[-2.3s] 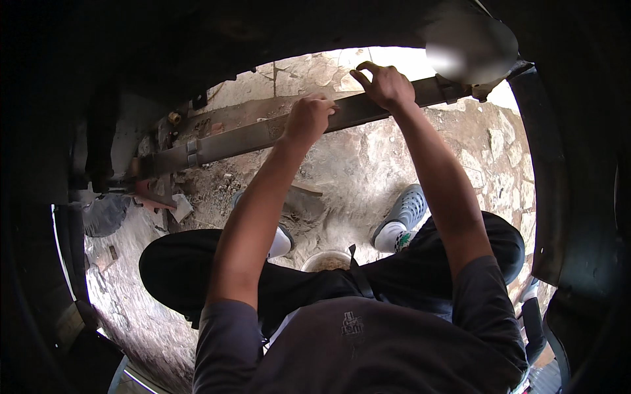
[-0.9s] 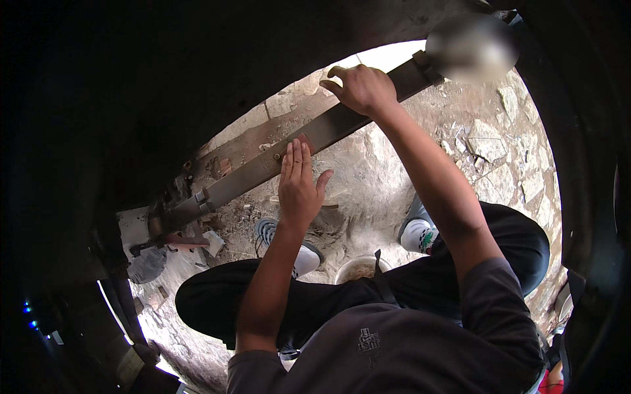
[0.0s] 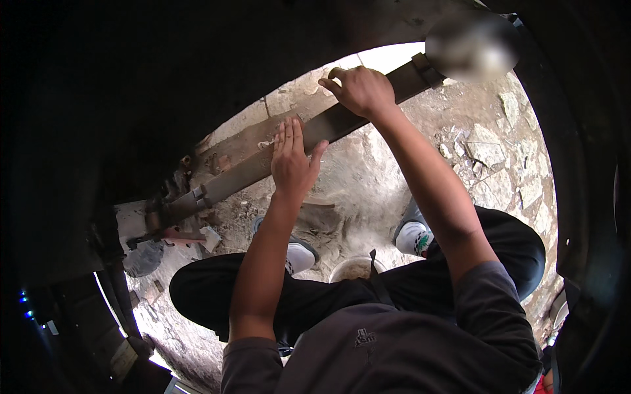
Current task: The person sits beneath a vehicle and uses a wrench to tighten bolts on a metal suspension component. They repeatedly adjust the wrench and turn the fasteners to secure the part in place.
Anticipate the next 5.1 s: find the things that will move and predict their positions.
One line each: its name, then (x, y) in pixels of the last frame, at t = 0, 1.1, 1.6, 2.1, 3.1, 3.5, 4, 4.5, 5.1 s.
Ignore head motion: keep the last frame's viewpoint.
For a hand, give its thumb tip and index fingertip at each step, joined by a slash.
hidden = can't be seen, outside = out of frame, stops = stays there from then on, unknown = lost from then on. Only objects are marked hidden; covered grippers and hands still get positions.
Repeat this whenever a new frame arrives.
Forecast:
small reddish-brown sandpaper piece: (295, 119) (313, 110) (319, 128) (308, 110) (304, 144) (305, 143) (303, 138) (347, 144) (363, 123)
left hand: (322, 146)/(295, 120) (348, 147)/(314, 113) (346, 164)/(317, 130) (340, 143)/(308, 111) (305, 153)/(302, 145) (303, 148)/(301, 143) (301, 142)/(300, 140) (342, 130)/(339, 124) (300, 103)/(293, 112)
right hand: (323, 82)/(335, 80) (322, 80)/(336, 80) (323, 82)/(336, 79) (322, 80)/(337, 81) (326, 82)/(341, 77) (329, 80)/(345, 78) (330, 81)/(343, 77) (357, 119)/(360, 108) (352, 101)/(352, 106)

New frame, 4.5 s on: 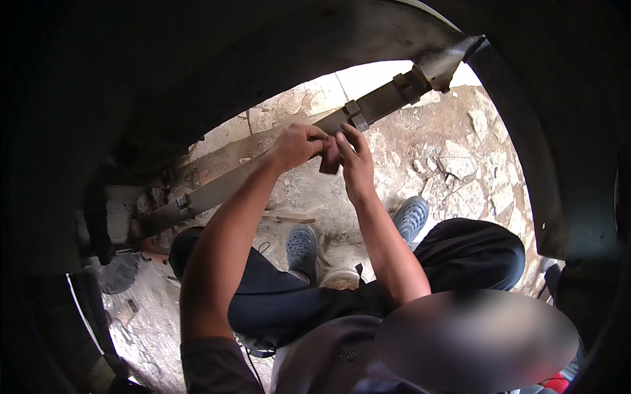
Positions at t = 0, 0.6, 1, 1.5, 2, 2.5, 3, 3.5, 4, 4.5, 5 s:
small reddish-brown sandpaper piece: (330, 158) (346, 138) (328, 131) (322, 123) (325, 131) (322, 122) (320, 119) (321, 120) (317, 120) (323, 182) (311, 188)
left hand: (326, 144)/(323, 140) (286, 119)/(278, 129) (287, 133)/(280, 146) (287, 133)/(284, 148) (286, 133)/(283, 149) (286, 132)/(284, 147) (287, 132)/(285, 143) (284, 132)/(282, 147) (285, 134)/(279, 147) (314, 186)/(313, 181) (307, 186)/(310, 187)
right hand: (341, 133)/(343, 125) (336, 117)/(336, 122) (325, 135)/(326, 128) (319, 132)/(325, 123) (323, 135)/(328, 126) (319, 126)/(330, 120) (318, 121)/(330, 118) (317, 123)/(329, 118) (310, 121)/(322, 117) (328, 170)/(322, 171) (314, 187)/(312, 174)

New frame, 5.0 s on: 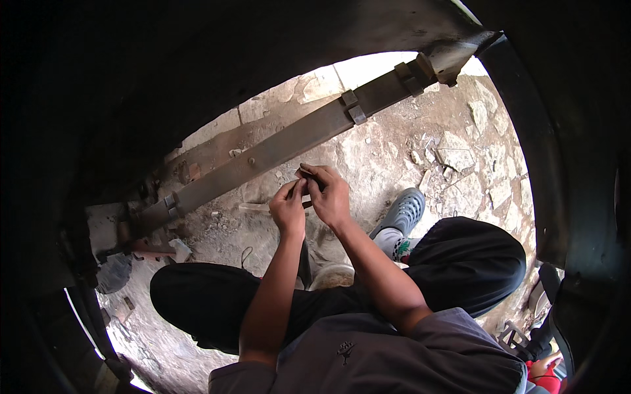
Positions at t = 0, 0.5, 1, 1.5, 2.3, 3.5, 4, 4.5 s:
small reddish-brown sandpaper piece: (305, 181) (313, 164) (323, 125) (315, 125) (319, 123) (304, 111) (320, 155) (299, 168)
left hand: (300, 179)/(303, 179) (303, 160)/(298, 173) (272, 131)/(265, 140) (267, 131)/(264, 141) (264, 133)/(263, 141) (263, 130)/(264, 138) (271, 142)/(269, 140) (295, 167)/(294, 161)
right hand: (308, 181)/(305, 167) (316, 171)/(316, 162) (318, 121)/(318, 118) (312, 124)/(312, 121) (316, 121)/(317, 119) (308, 110)/(305, 114) (323, 154)/(318, 155) (305, 167)/(300, 166)

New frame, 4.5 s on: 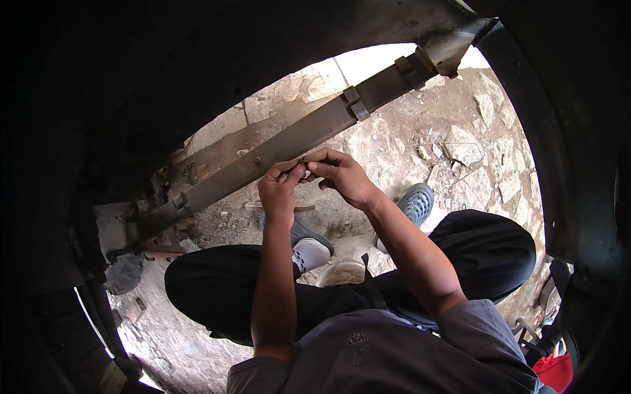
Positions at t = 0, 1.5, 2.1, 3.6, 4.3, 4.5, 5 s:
small reddish-brown sandpaper piece: (304, 165) (304, 166) (310, 164) (319, 130) (315, 119) (317, 114) (316, 108)
left hand: (301, 165)/(299, 159) (303, 170)/(304, 163) (302, 167)/(303, 156) (262, 137)/(261, 143) stops
right hand: (310, 164)/(305, 163) (311, 160)/(316, 167) (311, 162)/(320, 161) (317, 130)/(316, 127) (317, 121)/(314, 120) (318, 118)/(316, 117) (318, 114)/(317, 114)

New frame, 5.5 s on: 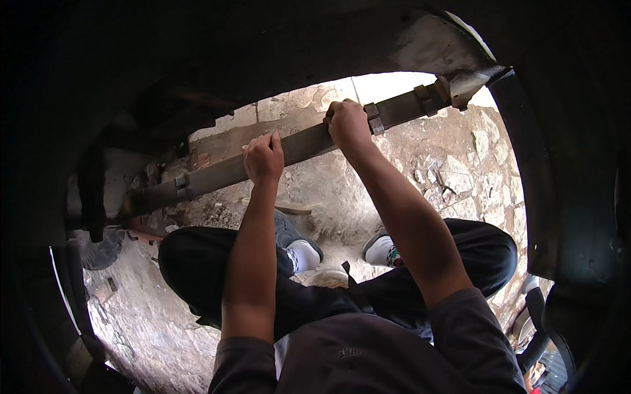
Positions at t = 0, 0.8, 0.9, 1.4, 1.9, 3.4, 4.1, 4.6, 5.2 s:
small reddish-brown sandpaper piece: (329, 114) (338, 121) (330, 115) (332, 118) (334, 128) (340, 125) (328, 109) (336, 119) (347, 131)
right hand: (331, 118)/(330, 117) (335, 126)/(338, 123) (330, 120)/(333, 117) (332, 121)/(332, 120) (332, 129)/(335, 128) (343, 122)/(340, 124) (333, 110)/(331, 112) (331, 119)/(329, 122) (347, 131)/(350, 130)

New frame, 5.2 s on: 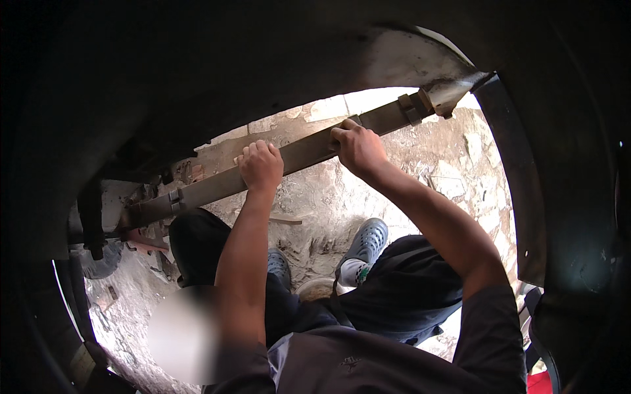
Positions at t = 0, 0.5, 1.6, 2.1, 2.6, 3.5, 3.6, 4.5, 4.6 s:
small reddish-brown sandpaper piece: (333, 144) (323, 128) (325, 138) (319, 134) (317, 134) (309, 137) (308, 138) (302, 137) (302, 142)
right hand: (333, 144)/(336, 142) (326, 127)/(325, 129) (321, 137)/(326, 138) (319, 132)/(321, 133) (316, 136)/(320, 136) (310, 138)/(313, 139) (307, 138)/(311, 139) (301, 138)/(306, 138) (303, 146)/(307, 146)

